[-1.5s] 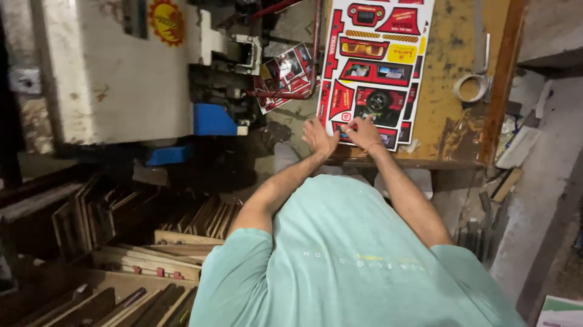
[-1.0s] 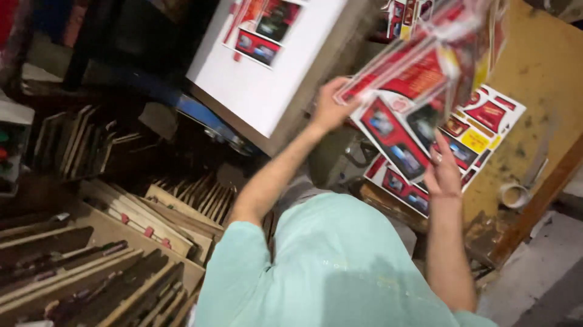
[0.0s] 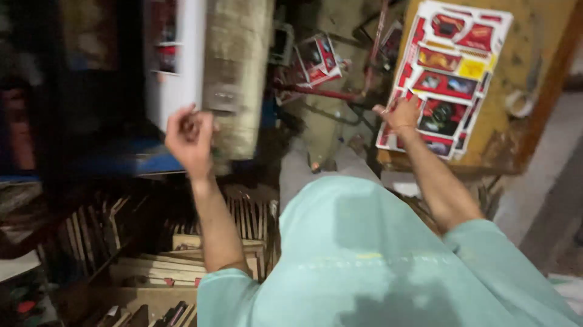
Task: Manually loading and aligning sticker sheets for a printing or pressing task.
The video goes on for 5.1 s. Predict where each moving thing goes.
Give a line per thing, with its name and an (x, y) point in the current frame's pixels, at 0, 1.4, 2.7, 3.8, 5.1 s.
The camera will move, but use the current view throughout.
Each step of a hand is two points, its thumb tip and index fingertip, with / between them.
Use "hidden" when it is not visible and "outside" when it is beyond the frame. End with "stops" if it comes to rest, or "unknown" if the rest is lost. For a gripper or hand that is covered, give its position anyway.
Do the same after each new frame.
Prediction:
red car sticker sheet: (445, 80) (342, 44) hidden (161, 50) hidden
red car sticker sheet: hidden (440, 94) (441, 73) (355, 46) hidden
left hand: (209, 117)/(194, 107) (297, 103)/(290, 90) (295, 124)/(286, 114) (312, 102)/(307, 90) (253, 121)/(244, 110)
right hand: (374, 110)/(394, 110) (391, 98)/(387, 72) (374, 123)/(394, 121) (399, 106)/(389, 83) (382, 132)/(399, 132)

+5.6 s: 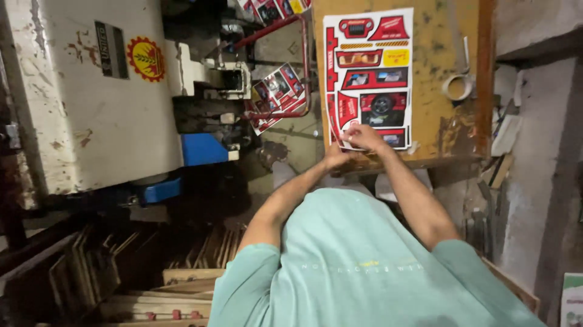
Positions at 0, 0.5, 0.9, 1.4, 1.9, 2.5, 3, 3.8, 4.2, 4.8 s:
red car sticker sheet: (370, 80) (298, 100) (121, 60) (129, 50) (67, 93) hidden hidden hidden hidden hidden
red car sticker sheet: hidden (360, 85) (360, 85) (360, 85) (377, 81) (363, 81) (302, 77) (174, 42) (109, 54) hidden
left hand: (359, 154)/(354, 146) (294, 123)/(291, 110) (158, 119)/(154, 115) (164, 111)/(161, 114) (137, 151)/(129, 147) (354, 142)/(349, 135) (278, 119)/(273, 104) (162, 103)/(159, 107) (125, 131)/(117, 128) (320, 146)/(318, 137)
right hand: (343, 137)/(347, 136) (343, 134)/(333, 118) (224, 103)/(224, 85) (230, 93)/(227, 84) (326, 137)/(348, 135) (351, 133)/(353, 134) (333, 119)/(325, 101) (235, 84)/(232, 70) (293, 85)/(301, 87) (334, 127)/(342, 129)

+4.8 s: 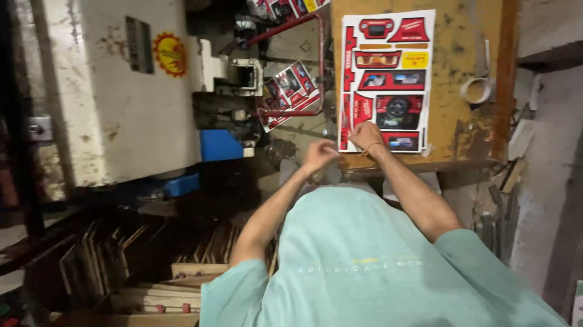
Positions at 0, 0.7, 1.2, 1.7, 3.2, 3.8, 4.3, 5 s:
red car sticker sheet: (387, 82) (316, 69) (187, 43) (162, 53) (162, 53) (162, 53) hidden hidden
red car sticker sheet: hidden (387, 84) (387, 84) (387, 84) (322, 61) (199, 40) (173, 44) (173, 44)
red car sticker sheet: hidden hidden hidden hidden (375, 85) (375, 85) (375, 85) (387, 78)
left hand: (336, 154)/(334, 145) (284, 117)/(274, 100) (175, 108)/(172, 110) (162, 122)/(157, 122) (296, 112)/(290, 102) (169, 103)/(164, 107) (153, 118)/(144, 119) (357, 159)/(353, 148)
right hand: (350, 135)/(358, 137) (352, 124)/(342, 108) (243, 87)/(244, 75) (238, 86)/(236, 78) (357, 121)/(350, 107) (240, 87)/(242, 76) (286, 86)/(289, 82) (351, 133)/(356, 132)

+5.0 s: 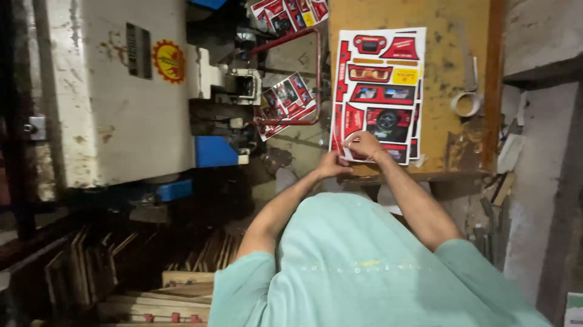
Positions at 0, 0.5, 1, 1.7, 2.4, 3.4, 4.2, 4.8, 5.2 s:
red car sticker sheet: (379, 94) (340, 90) (151, 65) (64, 79) (64, 79) (64, 79) hidden hidden hidden
red car sticker sheet: hidden (369, 99) (369, 99) (369, 99) (383, 89) (207, 63) (167, 57) stops
red car sticker sheet: hidden hidden hidden hidden hidden (345, 100) (345, 100) (384, 89) (373, 87)
left hand: (351, 172)/(348, 161) (338, 127)/(334, 114) (173, 128)/(170, 126) (164, 122)/(156, 122) (324, 151)/(322, 141) (185, 125)/(179, 119) (167, 125)/(166, 126) (283, 145)/(280, 138) (359, 148)/(354, 141)
right hand: (346, 146)/(350, 145) (375, 142)/(367, 127) (246, 110)/(246, 91) (264, 92)/(266, 88) (344, 142)/(352, 142) (272, 107)/(269, 89) (243, 86)/(240, 77) (341, 145)/(351, 142) (364, 141)/(367, 137)

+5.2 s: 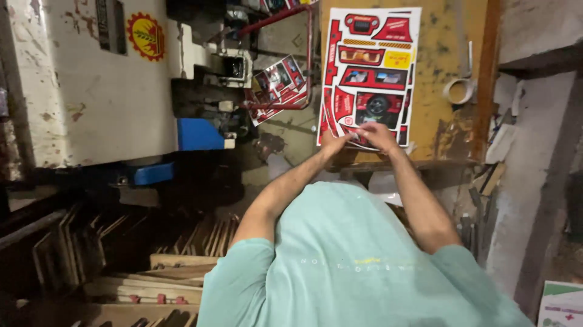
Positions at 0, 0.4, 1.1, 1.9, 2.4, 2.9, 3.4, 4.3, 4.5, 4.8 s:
red car sticker sheet: (372, 77) (345, 82) (182, 31) hidden hidden hidden hidden hidden hidden hidden
red car sticker sheet: hidden (390, 81) (390, 81) (397, 83) (377, 80) (338, 70) (215, 26) hidden hidden hidden
left hand: (354, 139)/(349, 132) (326, 112)/(321, 96) (178, 90)/(173, 95) (200, 129)/(194, 121) (359, 141)/(356, 133) (301, 103)/(295, 84) (172, 93)/(167, 93) (137, 138)/(128, 132) (246, 135)/(241, 126) (344, 149)/(337, 138)
right hand: (360, 132)/(363, 128) (369, 125)/(364, 111) (247, 84)/(250, 71) (335, 139)/(348, 138) (361, 132)/(363, 130) (358, 119)/(350, 101) (244, 76)/(246, 63) (327, 134)/(345, 140) (341, 138)/(353, 139) (343, 132)/(346, 130)

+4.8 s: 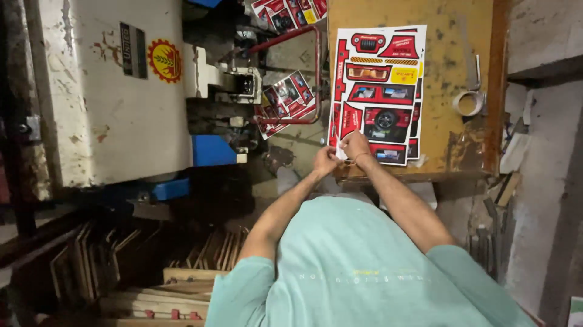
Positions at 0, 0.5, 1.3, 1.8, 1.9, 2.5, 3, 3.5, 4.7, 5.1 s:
red car sticker sheet: (379, 94) (366, 92) (145, 66) (76, 74) (76, 74) hidden hidden hidden hidden hidden
red car sticker sheet: hidden hidden (356, 92) (356, 92) (356, 92) (382, 89) (352, 100) (170, 60) hidden hidden
red car sticker sheet: hidden hidden hidden hidden hidden hidden (332, 81) (332, 81) (374, 81) (373, 82)
left hand: (342, 161)/(335, 151) (351, 143)/(340, 137) (164, 115)/(160, 120) (154, 136)/(146, 133) (140, 161)/(134, 156) (358, 163)/(355, 155) (344, 123)/(341, 104) (177, 123)/(172, 121) (256, 141)/(250, 132) (354, 139)/(347, 133)
right hand: (340, 144)/(343, 143) (357, 129)/(351, 125) (232, 86)/(233, 76) (304, 89)/(313, 93) (320, 127)/(342, 131) (343, 138)/(349, 138) (382, 133)/(372, 118) (241, 100)/(242, 83) (333, 132)/(342, 133) (366, 132)/(368, 128)

